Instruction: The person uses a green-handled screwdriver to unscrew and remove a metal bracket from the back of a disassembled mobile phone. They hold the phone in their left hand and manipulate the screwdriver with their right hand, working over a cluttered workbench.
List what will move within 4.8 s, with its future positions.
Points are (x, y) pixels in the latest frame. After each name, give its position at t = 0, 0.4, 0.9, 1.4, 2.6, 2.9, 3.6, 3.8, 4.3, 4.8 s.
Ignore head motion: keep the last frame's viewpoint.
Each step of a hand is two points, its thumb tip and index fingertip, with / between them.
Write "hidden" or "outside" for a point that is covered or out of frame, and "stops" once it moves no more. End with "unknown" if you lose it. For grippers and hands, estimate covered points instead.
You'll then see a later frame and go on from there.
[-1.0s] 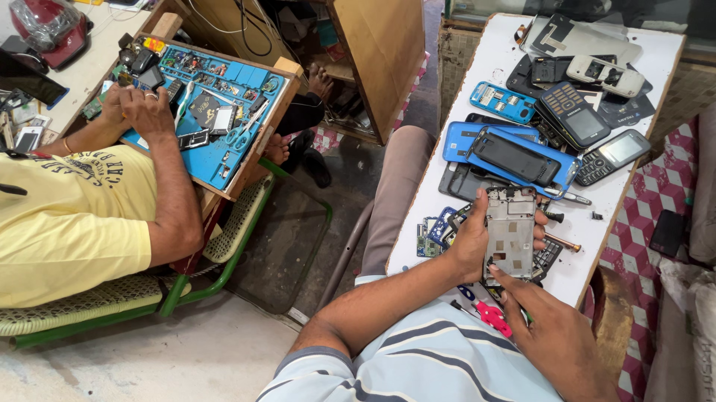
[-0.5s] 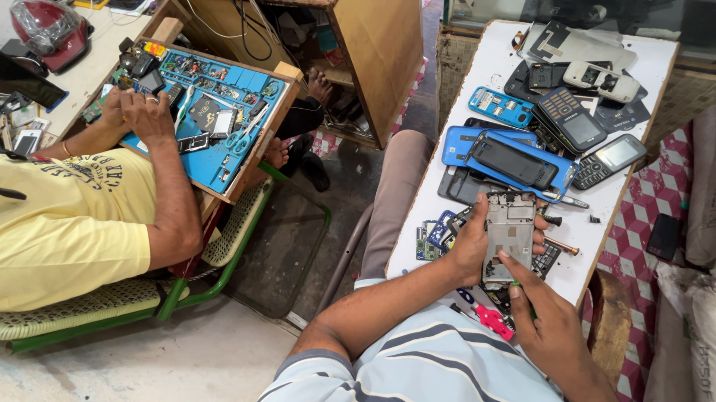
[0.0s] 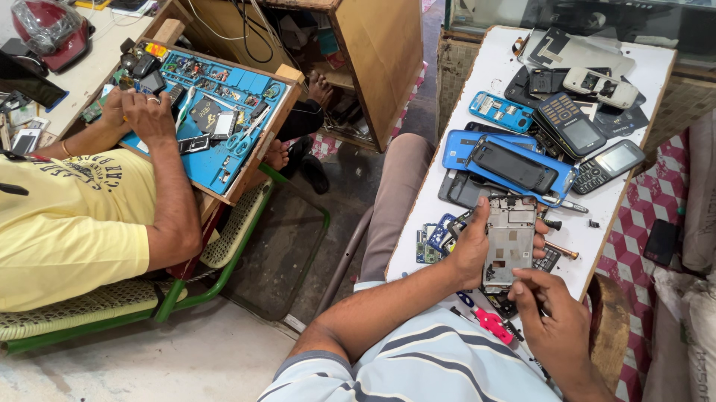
green-handled screwdriver: hidden hidden hidden hidden hidden hidden (533, 280) (535, 282) (520, 310) (524, 306)
left hand: (478, 196)/(538, 212) (479, 196)/(538, 212) (478, 196)/(538, 214) (479, 197)/(539, 221) (477, 198)/(538, 222) (478, 197)/(540, 228) stops
right hand: (518, 287)/(520, 271) (517, 283)/(525, 274) (517, 281)/(523, 286) (514, 281)/(519, 283) (516, 277)/(512, 268) (507, 281)/(504, 257) (526, 282)/(529, 255) (527, 286)/(534, 257) (529, 288)/(530, 269) (525, 295)/(544, 272)

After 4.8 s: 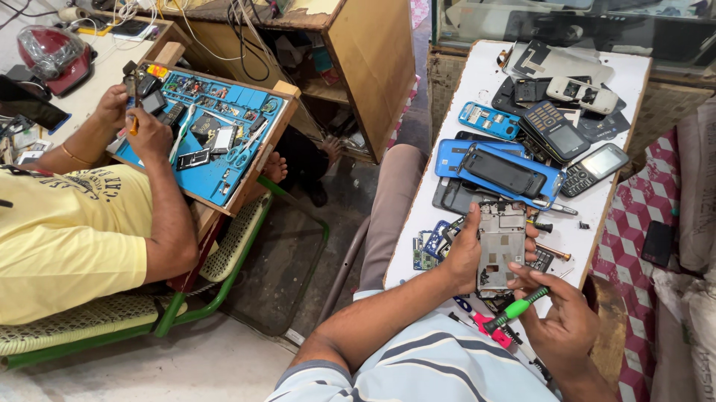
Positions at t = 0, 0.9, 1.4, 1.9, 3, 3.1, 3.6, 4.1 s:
green-handled screwdriver: (518, 307) (561, 288) (552, 276) (555, 255) (536, 265) (536, 265) (540, 263) (542, 262)
right hand: (519, 296)/(536, 272) (530, 273)/(546, 259) (526, 274)/(569, 249) (529, 258)/(615, 239) (517, 265)/(565, 246) (517, 265)/(564, 246) (521, 263)/(572, 242) (524, 263)/(574, 242)

